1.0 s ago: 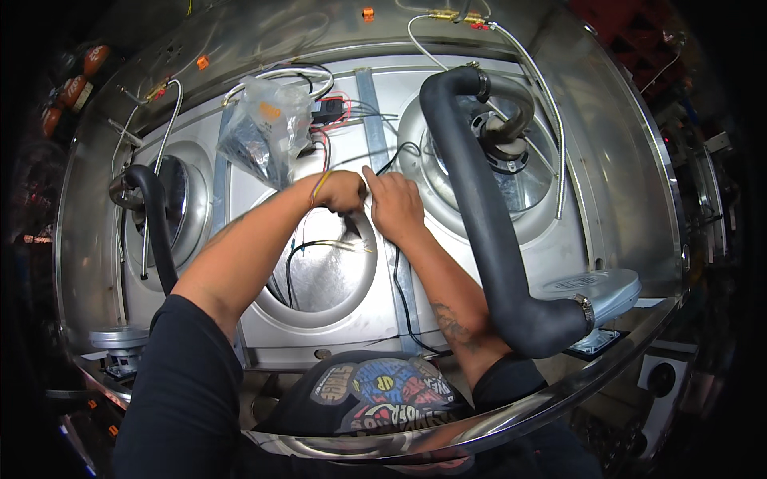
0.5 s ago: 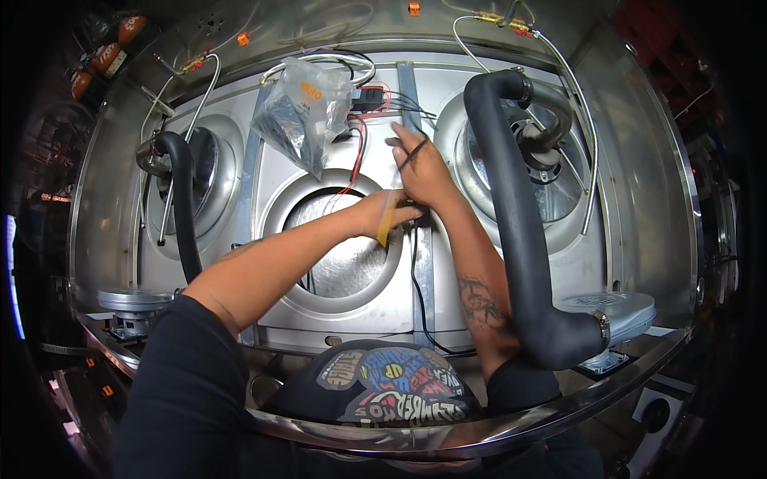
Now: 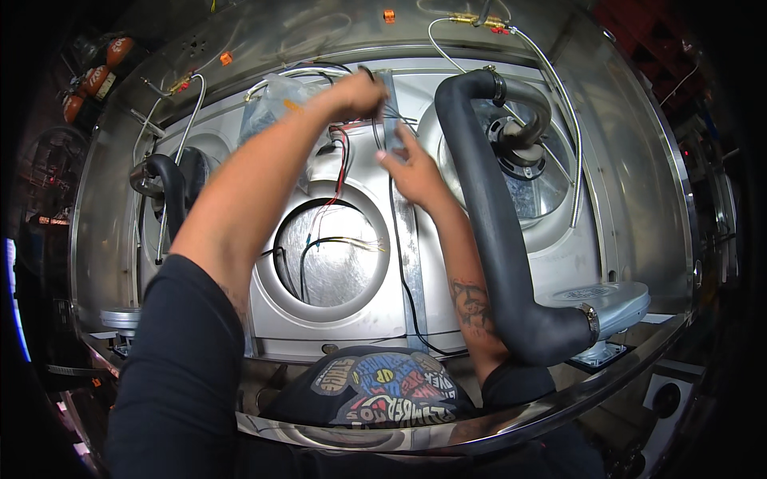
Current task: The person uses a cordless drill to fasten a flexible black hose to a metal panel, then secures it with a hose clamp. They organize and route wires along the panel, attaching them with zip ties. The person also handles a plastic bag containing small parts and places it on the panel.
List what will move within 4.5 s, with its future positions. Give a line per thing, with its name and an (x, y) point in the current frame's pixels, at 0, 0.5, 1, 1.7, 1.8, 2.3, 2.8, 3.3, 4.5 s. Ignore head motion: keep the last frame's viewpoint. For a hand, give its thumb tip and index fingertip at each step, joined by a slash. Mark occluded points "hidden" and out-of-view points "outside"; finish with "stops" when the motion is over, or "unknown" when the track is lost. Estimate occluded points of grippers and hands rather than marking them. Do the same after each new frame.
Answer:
long black cable: (391, 192) (391, 181) (402, 187) (390, 233) stops
black cable with colored wire ends: (278, 250) (278, 250) (278, 250) (278, 250) (278, 250) (295, 267) (264, 245) (249, 180) (249, 190)
left hand: (389, 92)/(388, 100) outside (351, 112)/(336, 85) (212, 215)/(222, 196) (251, 226)/(271, 220) (304, 264)/(317, 258) (248, 254)/(251, 244) (239, 174)/(247, 152) (254, 162)/(260, 137)
right hand: (378, 152)/(397, 123) (386, 166)/(383, 149) (401, 173)/(400, 165) (376, 208)/(391, 185) (356, 264)/(362, 245) (440, 418)/(448, 395) (447, 364)/(440, 323) (339, 132)/(344, 128) (332, 90)/(336, 85)

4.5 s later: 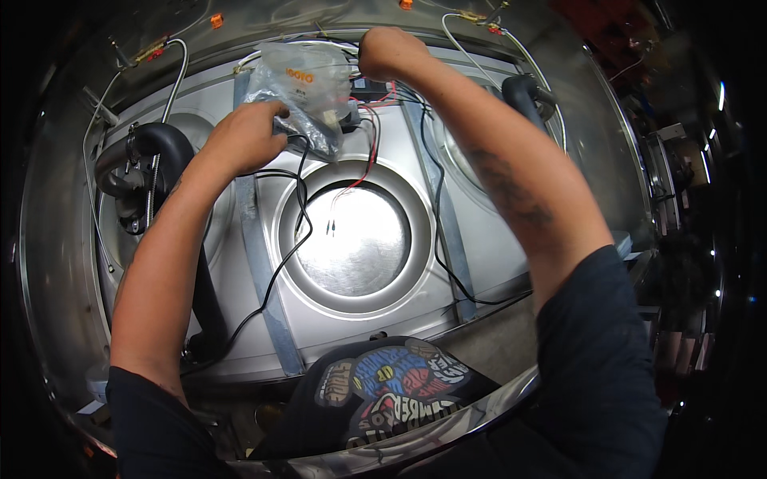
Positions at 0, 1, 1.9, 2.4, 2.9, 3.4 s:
thin black zip tie: (336, 65) (529, 243) (458, 327) (468, 223) (453, 179) hidden
left hand: (279, 138)/(280, 110) (474, 247)/(483, 226) (459, 324)/(462, 318) (473, 243)/(470, 240) (400, 181)/(397, 169) (410, 203)/(404, 181)
right hand: (367, 67)/(366, 62) (549, 278)/(541, 260) (554, 409)/(549, 390) (486, 231)/(468, 238) (481, 175)/(481, 177) (479, 170)/(479, 170)

